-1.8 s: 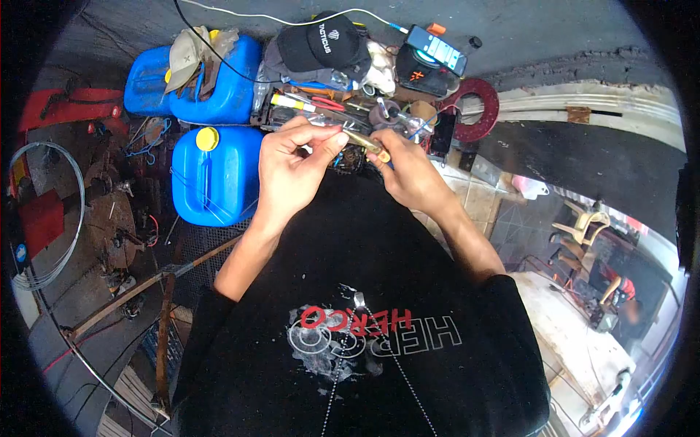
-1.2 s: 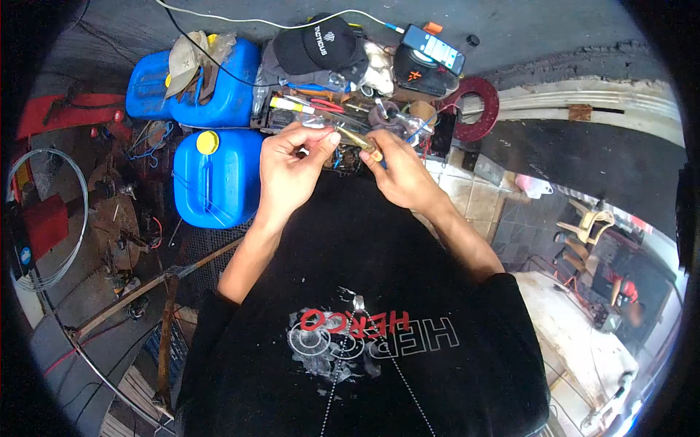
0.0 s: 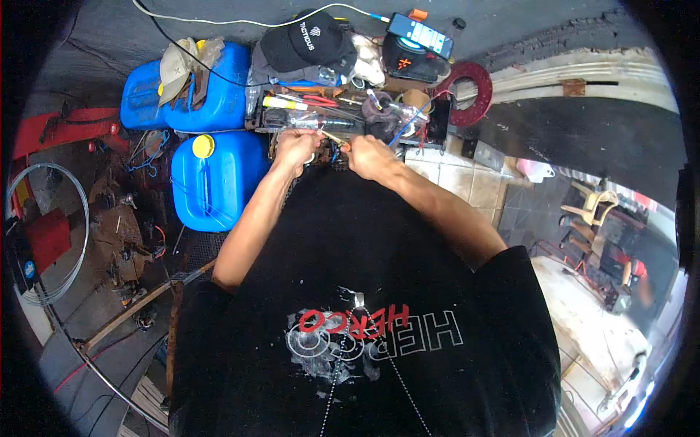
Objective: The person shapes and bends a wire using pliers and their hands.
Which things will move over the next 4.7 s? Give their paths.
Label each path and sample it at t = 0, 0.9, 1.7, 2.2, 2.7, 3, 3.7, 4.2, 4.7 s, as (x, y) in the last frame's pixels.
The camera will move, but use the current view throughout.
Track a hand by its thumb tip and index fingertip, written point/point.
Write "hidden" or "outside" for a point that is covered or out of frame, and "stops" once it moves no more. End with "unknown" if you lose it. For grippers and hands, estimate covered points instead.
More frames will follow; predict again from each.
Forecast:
needle-nose pliers with blue and orange handles: (341, 143) (348, 135) (355, 132) (356, 134) (350, 126) (350, 117) (351, 102) (335, 160) (325, 158)
thin metal wire with looped end: (269, 167) (299, 144) (250, 154) (247, 146) (237, 148) (238, 150) (191, 162) (171, 222) (173, 209)
left hand: (320, 131)/(321, 134) (326, 124)/(328, 128) (318, 119)/(319, 111) (316, 118)/(318, 110) (313, 109)/(314, 105) (317, 102)/(316, 99) (278, 114)/(282, 99) (177, 198)/(176, 201) (182, 176)/(177, 179)
right hand: (352, 151)/(356, 147) (359, 146)/(364, 141) (349, 142)/(357, 138) (346, 140)/(354, 137) (346, 127)/(356, 124) (351, 118)/(356, 108) (360, 109)/(356, 93) (335, 165)/(337, 158) (323, 163)/(328, 158)

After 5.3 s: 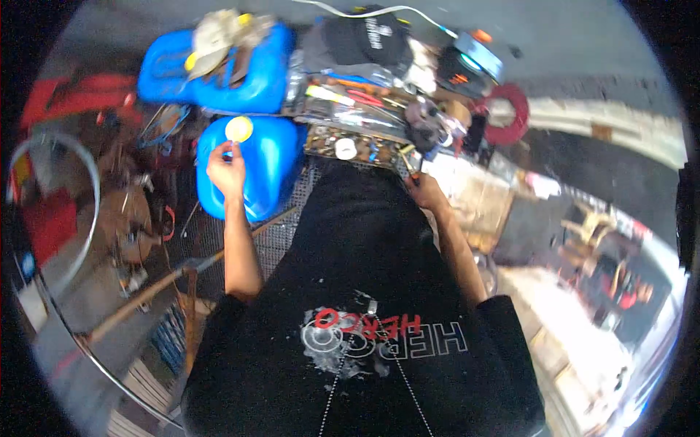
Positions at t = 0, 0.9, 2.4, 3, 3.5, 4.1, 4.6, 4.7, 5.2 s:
needle-nose pliers with blue and orange handles: (412, 173) (460, 226) (408, 150) (390, 158) (377, 182) (388, 207) (407, 180) (415, 181) (419, 179)
thin metal wire with looped end: hidden (395, 99) (375, 128) (359, 132) (349, 152) (368, 165) (388, 142) (389, 142) (392, 153)
left hand: (236, 143)/(231, 144) (384, 103)/(388, 101) (374, 134)/(383, 120) (358, 135)/(365, 128) (350, 152)/(350, 156) (369, 167)/(366, 168) (388, 147)/(391, 143) (390, 152)/(394, 144) (395, 159)/(393, 154)
right hand: (407, 177)/(413, 178) (456, 226)/(457, 226) (406, 157)/(416, 153) (389, 162)/(402, 157) (369, 206)/(378, 199) (376, 275)/(389, 243) (392, 206)/(384, 197) (398, 197)/(392, 184) (424, 192)/(426, 168)

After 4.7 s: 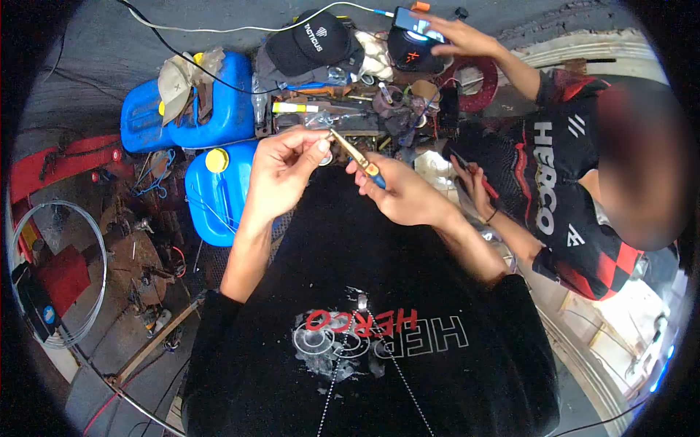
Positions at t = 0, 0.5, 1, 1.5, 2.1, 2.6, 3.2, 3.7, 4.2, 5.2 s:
needle-nose pliers with blue and orange handles: (369, 168) (374, 165) (376, 177) (380, 188) (394, 190) (409, 200) (386, 175) (380, 171) (378, 163) (360, 140)
thin metal wire with looped end: (326, 137) (333, 146) (342, 142) (352, 146) (363, 148) (368, 156) (355, 143) (342, 144) (343, 144) (333, 132)
left hand: (328, 145)/(333, 137) (337, 151)/(337, 147) (343, 146)/(342, 146) (357, 154)/(349, 153) (361, 156)/(357, 145) (368, 167)/(358, 159) (350, 150)/(350, 144) (341, 157)/(339, 141) (341, 158)/(342, 140) (335, 135)/(339, 138)
right hand: (354, 188)/(347, 177) (382, 176)/(378, 152) (356, 199)/(374, 192) (377, 254)/(391, 226) (396, 258)/(408, 229) (425, 273)/(427, 237) (385, 223)/(389, 208) (389, 189)/(371, 171) (388, 178)/(369, 156) (373, 157)/(372, 147)

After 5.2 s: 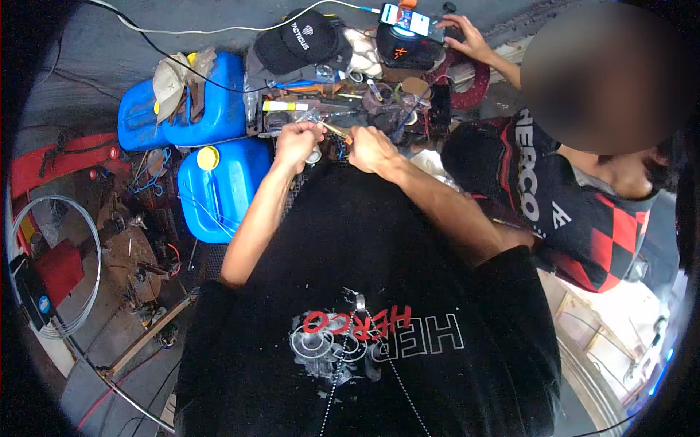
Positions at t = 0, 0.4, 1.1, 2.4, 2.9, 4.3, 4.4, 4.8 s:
needle-nose pliers with blue and orange handles: (343, 134) (343, 139) (351, 141) (346, 130) (342, 115) (274, 192) stops
thin metal wire with looped end: (317, 127) (322, 139) (311, 119) (313, 117) (314, 104) (221, 203) (217, 205) (215, 202)
left hand: (319, 129)/(323, 132) (320, 140)/(321, 139) (309, 125)/(308, 119) (309, 121)/(309, 120) (313, 109)/(312, 108) (175, 203)/(182, 198) (174, 207)/(181, 201) (173, 199)/(181, 194)
right hand: (356, 150)/(356, 141) (352, 141)/(356, 141) (358, 156)/(346, 147) (350, 142)/(349, 128) (347, 125)/(347, 110) (272, 211)/(274, 205) (267, 213)/(270, 208) (265, 219)/(268, 215)

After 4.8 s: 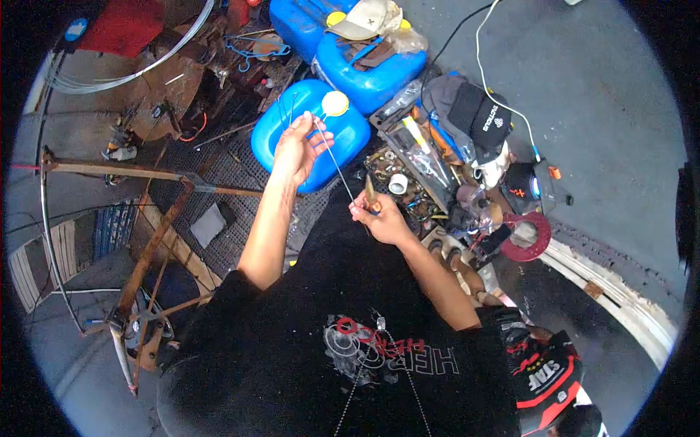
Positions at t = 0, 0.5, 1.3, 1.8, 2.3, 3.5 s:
needle-nose pliers with blue and orange handles: (372, 201) (410, 170) (454, 192) (439, 178) (431, 171) (455, 180)
thin metal wire with looped end: (331, 156) (360, 112) (443, 164) (433, 146) (423, 138) (455, 158)
left hand: (305, 113)/(316, 117) (358, 110)/(370, 124) (438, 165)/(432, 172) (431, 148)/(427, 155) (419, 138)/(414, 147) (457, 158)/(448, 168)
right hand: (349, 209)/(353, 209) (394, 175)/(407, 179) (449, 195)/(452, 192) (426, 186)/(428, 189) (419, 172)/(421, 170) (455, 188)/(462, 184)

